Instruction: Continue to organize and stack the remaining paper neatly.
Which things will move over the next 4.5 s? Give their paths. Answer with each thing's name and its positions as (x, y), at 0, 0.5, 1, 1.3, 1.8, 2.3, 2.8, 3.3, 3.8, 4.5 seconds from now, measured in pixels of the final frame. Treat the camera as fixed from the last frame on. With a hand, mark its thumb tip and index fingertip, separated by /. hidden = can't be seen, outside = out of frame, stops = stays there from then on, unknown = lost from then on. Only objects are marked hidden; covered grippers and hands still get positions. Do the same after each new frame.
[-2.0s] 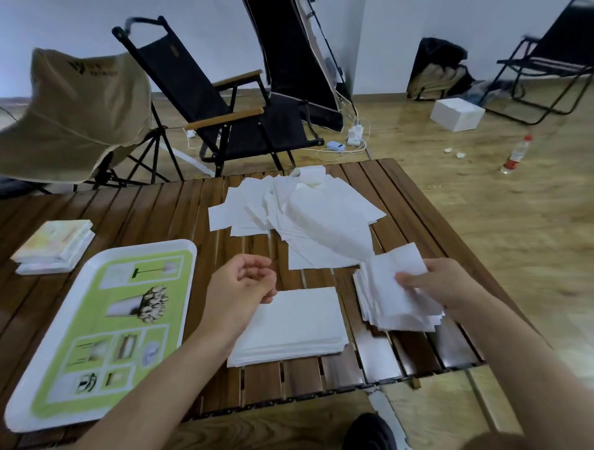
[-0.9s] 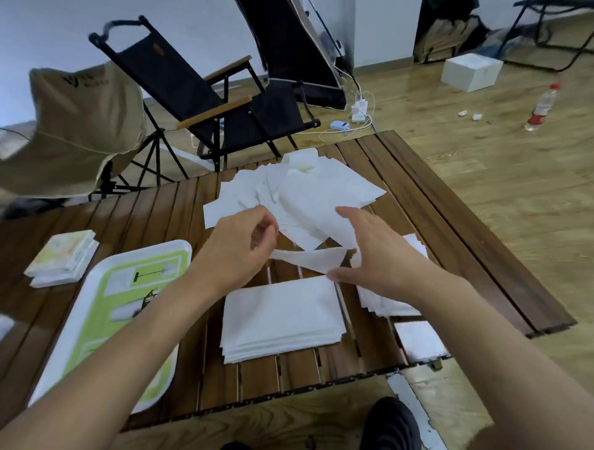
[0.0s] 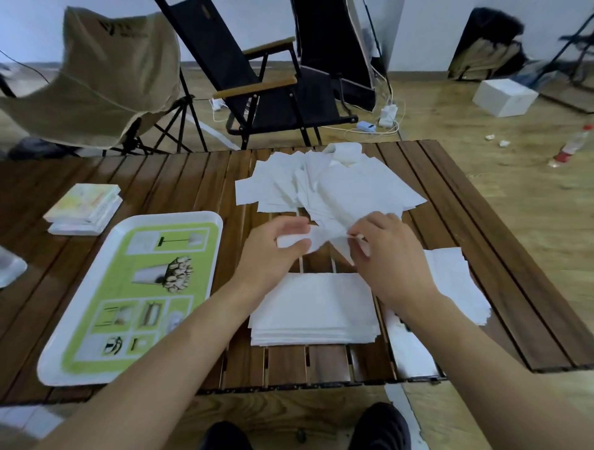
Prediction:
white rectangular tissue: (323, 238) (310, 261) (308, 304) (313, 303) (313, 303) (313, 303) (313, 303) (313, 303) (313, 303) hidden
white rectangular tissue: (357, 193) (357, 193) (357, 193) (357, 193) (360, 202) (352, 234) (342, 248) (326, 255) (324, 249) (314, 284)
left hand: (309, 237)/(309, 221) (279, 238)/(266, 265) (278, 275)/(261, 279) (282, 276)/(256, 281) (278, 242)/(264, 250) (313, 218)/(310, 214) (305, 238)/(301, 209) (296, 239)/(295, 222) (280, 226)/(279, 214) (270, 247)/(259, 270)
right hand: (356, 243)/(352, 239) (351, 239)/(368, 266) (352, 288)/(378, 303) (373, 262)/(379, 258) (383, 214)/(393, 206) (402, 223)/(385, 197) (381, 213)/(374, 204) (364, 233)/(367, 215) (362, 241)/(365, 223) (350, 254)/(367, 269)

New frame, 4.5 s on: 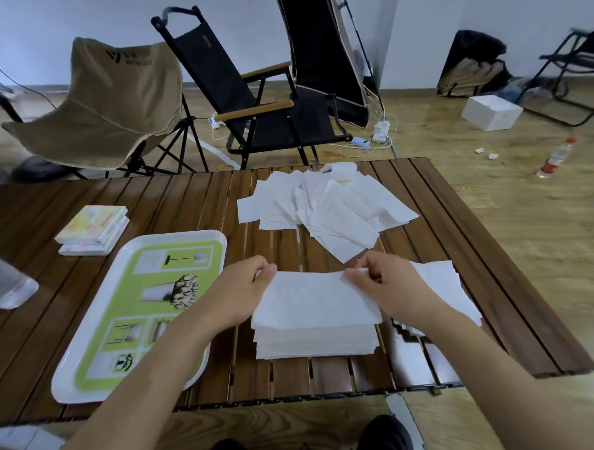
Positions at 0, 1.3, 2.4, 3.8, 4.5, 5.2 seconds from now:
white rectangular tissue: (316, 299) (316, 314) hidden hidden hidden hidden
white rectangular tissue: (340, 241) (334, 252) (319, 312) (317, 317) stops
small white folded tissue: (345, 219) (345, 219) (345, 219) (354, 220) (316, 264) (435, 286)
left hand: (273, 264)/(264, 286) (298, 247)/(287, 245) (288, 289)/(272, 290) (289, 263)/(278, 279) (294, 259)/(301, 273) (308, 274)/(316, 278)
right hand: (348, 269)/(365, 283) (348, 226)/(343, 228) (351, 285)/(363, 289) (366, 226)/(369, 220) (330, 276)/(329, 268) (440, 282)/(437, 282)

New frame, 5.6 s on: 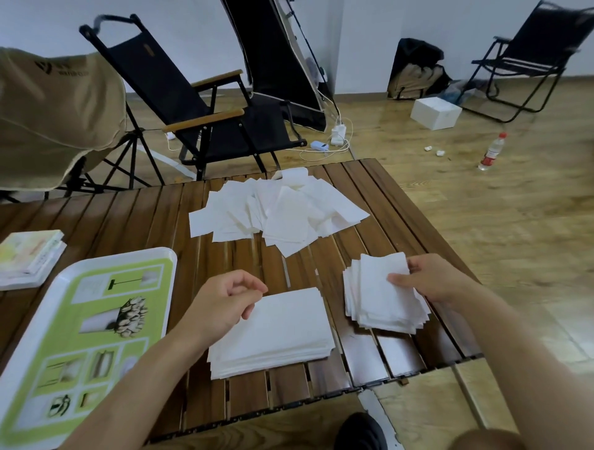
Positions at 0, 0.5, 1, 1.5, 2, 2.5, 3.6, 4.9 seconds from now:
white rectangular tissue: hidden (244, 210) (253, 207) (240, 222) (220, 249) (264, 295) (264, 326) hidden
white rectangular tissue: hidden hidden hidden hidden (256, 219) (256, 219) (261, 224) (283, 324)
left hand: (256, 289)/(264, 292) (261, 264)/(257, 264) (266, 224)/(260, 229) (213, 224)/(207, 230) (195, 210)/(192, 216) (231, 252)/(230, 252) (266, 245)/(260, 246) (257, 301)/(244, 315)
right hand: (389, 279)/(391, 279) (382, 271)/(393, 265) (370, 272)/(384, 281) (354, 280)/(373, 287) (299, 270)/(313, 271) (285, 267)/(286, 287) (298, 315)/(305, 316) (298, 299)/(315, 307)

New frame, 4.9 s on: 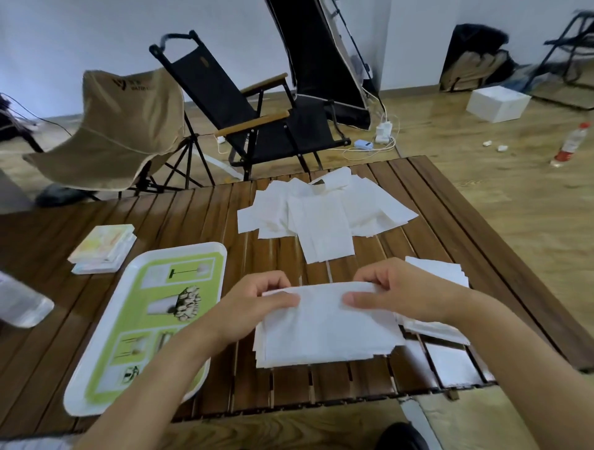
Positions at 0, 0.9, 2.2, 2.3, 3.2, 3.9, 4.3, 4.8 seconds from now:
white rectangular tissue: (327, 227) (327, 227) (340, 253) (339, 254) (312, 295) (316, 320) stops
white rectangular tissue: hidden hidden hidden hidden (315, 259) (315, 259) (315, 259) (319, 271)
left hand: (302, 296)/(289, 308) (280, 301)/(260, 316) (316, 261)/(308, 235) (306, 247)/(303, 239) (297, 280)/(283, 290) (293, 300)/(281, 302) (294, 301)/(279, 302) (294, 281)/(273, 238)
right hand: (342, 297)/(359, 306) (334, 266)/(342, 254) (358, 238)/(358, 231) (357, 245)/(354, 237) (343, 276)/(362, 297) (351, 319)/(379, 334) (340, 279)/(354, 281) (349, 256)/(342, 245)

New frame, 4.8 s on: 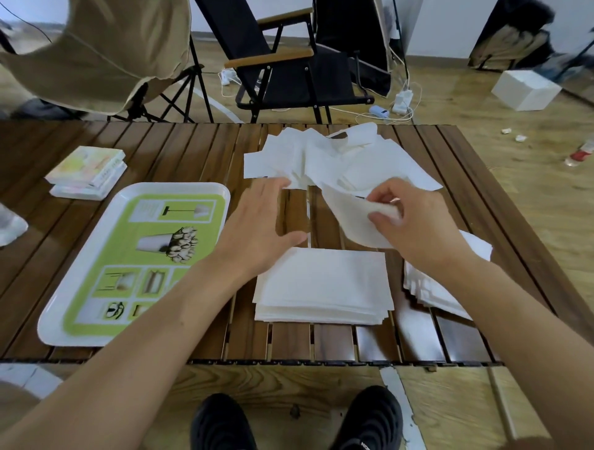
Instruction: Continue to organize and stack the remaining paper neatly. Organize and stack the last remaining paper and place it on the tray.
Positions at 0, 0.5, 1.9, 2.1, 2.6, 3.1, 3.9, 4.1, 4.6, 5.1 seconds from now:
white rectangular tissue: (360, 218) (331, 233) (333, 280) (333, 280) (333, 280) (333, 280) hidden hidden hidden hidden
white rectangular tissue: hidden (323, 165) (323, 165) (323, 165) (331, 156) (355, 212) (336, 269) (330, 276) (337, 279) (337, 279)
left hand: (308, 233)/(290, 183) (308, 224)/(308, 212) (281, 215)/(275, 222) (307, 188)/(297, 197) (320, 149)/(321, 153) (339, 216)/(356, 226) (300, 234)/(286, 254) (293, 239)/(282, 253) (299, 183)/(294, 178) (302, 153)/(302, 151)
right hand: (374, 214)/(369, 201) (366, 226)/(367, 224) (416, 233)/(415, 236) (415, 229)/(417, 242) (425, 197)/(418, 207) (361, 204)/(346, 200) (359, 255)/(391, 272) (353, 261)/(382, 279) (392, 242)/(409, 257) (385, 225)/(401, 246)

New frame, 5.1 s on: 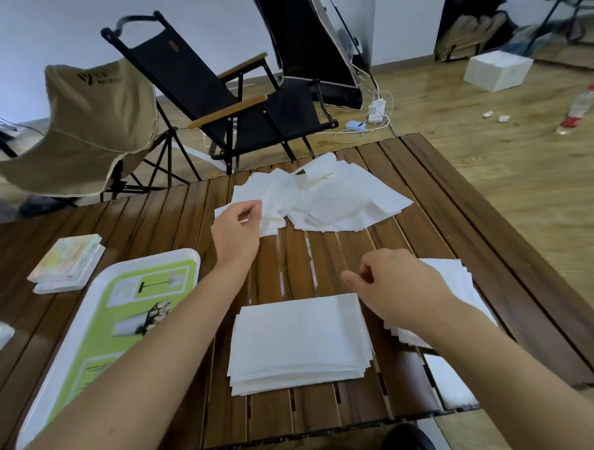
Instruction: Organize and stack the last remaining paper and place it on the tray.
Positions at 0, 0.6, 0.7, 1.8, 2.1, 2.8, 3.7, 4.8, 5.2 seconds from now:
small white folded tissue: (251, 202) (285, 289) (287, 290) (423, 293) (426, 303) (441, 296) stops
white rectangular tissue: (223, 220) (223, 220) (223, 220) (223, 220) (223, 220) (235, 215) (284, 314) (297, 337) (297, 337)
white folded tissue: hidden hidden hidden (254, 209) (254, 209) (254, 209) (254, 209) (254, 202) (293, 218)
left hand: (256, 206)/(258, 202) (271, 307)/(276, 297) (272, 301)/(277, 290) (281, 291)/(283, 307) (270, 287)/(269, 297) (236, 220)/(233, 226) (251, 292)/(262, 301) (269, 211)/(274, 198) (280, 204)/(284, 202)
right hand: (344, 268)/(366, 286) (299, 267)/(296, 267) (298, 268)/(291, 271) (426, 274)/(436, 277) (427, 281)/(462, 277) (408, 259)/(416, 270) (321, 291)/(336, 313) (345, 271)/(360, 290) (297, 266)/(339, 214)

